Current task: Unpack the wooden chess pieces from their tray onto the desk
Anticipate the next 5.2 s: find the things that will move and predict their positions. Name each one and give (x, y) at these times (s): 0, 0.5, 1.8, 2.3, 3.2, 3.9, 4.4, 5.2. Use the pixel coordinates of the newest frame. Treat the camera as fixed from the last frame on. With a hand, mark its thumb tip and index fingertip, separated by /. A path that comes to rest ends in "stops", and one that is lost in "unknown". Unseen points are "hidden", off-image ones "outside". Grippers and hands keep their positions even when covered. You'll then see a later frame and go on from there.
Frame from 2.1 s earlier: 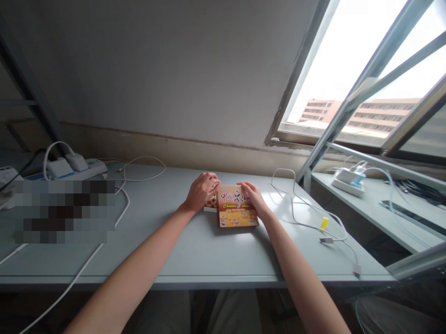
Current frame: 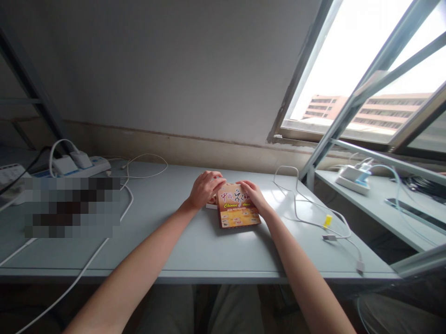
chess box lid: (238, 204) (238, 205) (260, 181) stops
square chess piece tray: (213, 200) (213, 200) (213, 200) (224, 198) (222, 204) stops
round wooden chess piece: hidden hidden (236, 196) (236, 196) (236, 196) (236, 196) (236, 196) (247, 194)
left hand: (223, 184)/(225, 181) (223, 185)/(225, 182) (217, 179)/(218, 177) (216, 177)/(217, 177) (213, 180)/(209, 181) (213, 180)/(210, 182) stops
right hand: (242, 183)/(237, 185) (242, 183)/(236, 185) (255, 187)/(250, 183) (239, 187)/(234, 184) (236, 191)/(234, 190) (242, 187)/(240, 183) (240, 190)/(238, 190) (247, 194)/(251, 195)

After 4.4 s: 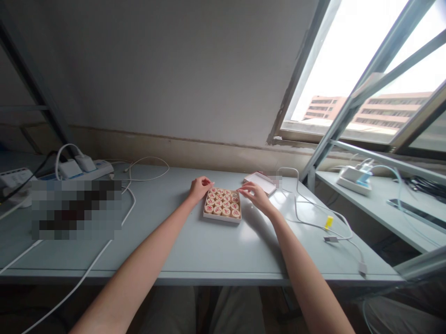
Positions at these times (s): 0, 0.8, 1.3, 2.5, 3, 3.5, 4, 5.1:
round wooden chess piece: (236, 199) (247, 195) hidden hidden hidden hidden hidden hidden
round wooden chess piece: (236, 213) (236, 213) (236, 213) (235, 212) (248, 205) hidden hidden hidden
right hand: (240, 192)/(238, 192) (248, 195)/(251, 196) (237, 206)/(234, 203) (239, 215)/(235, 211) (250, 208)/(249, 206) (242, 202)/(240, 191) (248, 194)/(246, 187) (245, 193)/(243, 184)

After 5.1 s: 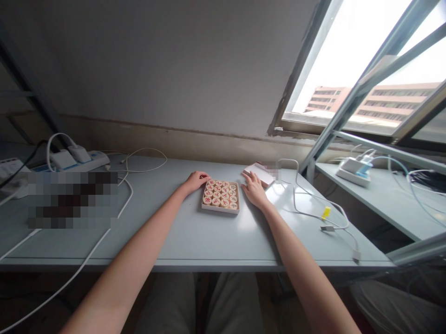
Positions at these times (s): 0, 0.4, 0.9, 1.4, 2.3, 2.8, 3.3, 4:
chess box lid: (259, 174) (255, 173) (253, 173) (253, 172) (240, 163) stops
round wooden chess piece: hidden hidden hidden (225, 185) (225, 185) (225, 185) (225, 184) (240, 179)
right hand: (244, 185)/(242, 176) (246, 185)/(240, 180) (244, 185)/(238, 181) (258, 179)/(257, 176) (230, 164)/(232, 165) (228, 169)/(225, 168) (230, 185)/(226, 180) (239, 180)/(238, 171)

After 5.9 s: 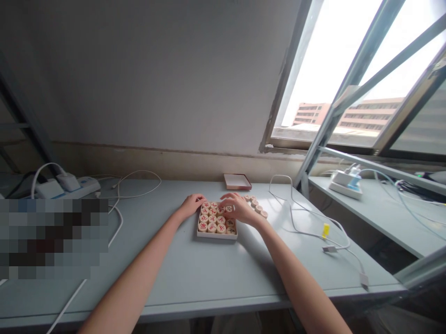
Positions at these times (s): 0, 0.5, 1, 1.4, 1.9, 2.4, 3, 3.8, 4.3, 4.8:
round wooden chess piece: (222, 210) (248, 198) hidden hidden hidden hidden hidden hidden hidden hidden
round wooden chess piece: (221, 220) (221, 220) (221, 217) (251, 205) hidden hidden hidden hidden hidden hidden
round wooden chess piece: (221, 228) (221, 228) (221, 228) (221, 228) (221, 227) (256, 213) hidden hidden hidden hidden
round wooden chess piece: hidden hidden hidden (214, 205) (214, 205) (214, 205) (215, 209) (239, 197) hidden hidden
round wooden chess piece: hidden hidden hidden (211, 216) (211, 216) (211, 216) (211, 216) (211, 216) (212, 218) (237, 202)
right hand: (224, 214)/(221, 208) (249, 202)/(246, 198) (225, 222)/(220, 215) (254, 209)/(250, 206) (226, 232)/(218, 224) (256, 220)/(252, 214) (220, 213)/(214, 207) (240, 200)/(239, 195) (220, 222)/(213, 215) (238, 202)/(239, 199)

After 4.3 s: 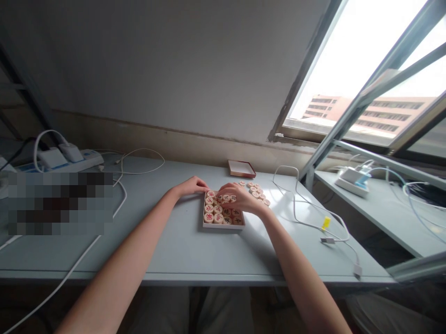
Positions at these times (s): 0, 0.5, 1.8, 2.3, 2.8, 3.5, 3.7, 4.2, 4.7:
square chess piece tray: (224, 211) (224, 211) (224, 211) (224, 211) (224, 211) (224, 211) (224, 211) (224, 211) (216, 218)
round wooden chess piece: (220, 199) (244, 187) hidden hidden hidden hidden hidden hidden hidden
round wooden chess piece: (218, 217) (218, 217) (219, 217) (220, 212) (247, 198) hidden hidden hidden hidden
round wooden chess piece: (210, 195) (210, 195) (210, 195) (210, 195) (210, 195) (210, 195) (211, 195) (241, 187) hidden
right hand: (224, 205)/(217, 198) (242, 188)/(243, 185) (226, 214)/(216, 210) (227, 217)/(221, 209) (249, 201)/(245, 195) (216, 201)/(210, 194) (215, 198)/(213, 193) (239, 187)/(241, 185) (208, 205)/(206, 198)

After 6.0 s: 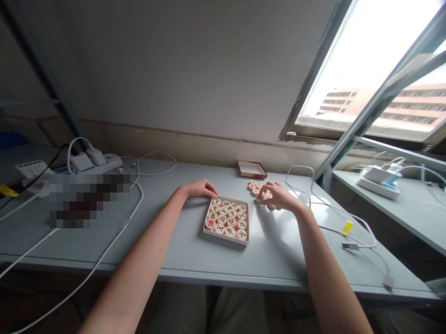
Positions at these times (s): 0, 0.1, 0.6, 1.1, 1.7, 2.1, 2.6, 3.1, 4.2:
round wooden chess piece: (210, 224) (210, 224) (210, 224) (210, 224) (215, 216) (269, 199) hidden hidden hidden
right hand: (258, 200)/(259, 195) (261, 199)/(262, 195) (256, 199)/(258, 198) (257, 197)/(260, 197) (218, 222)/(215, 213) (267, 204)/(268, 198) (238, 207)/(241, 204) (244, 204)/(245, 203) (248, 189)/(244, 184)

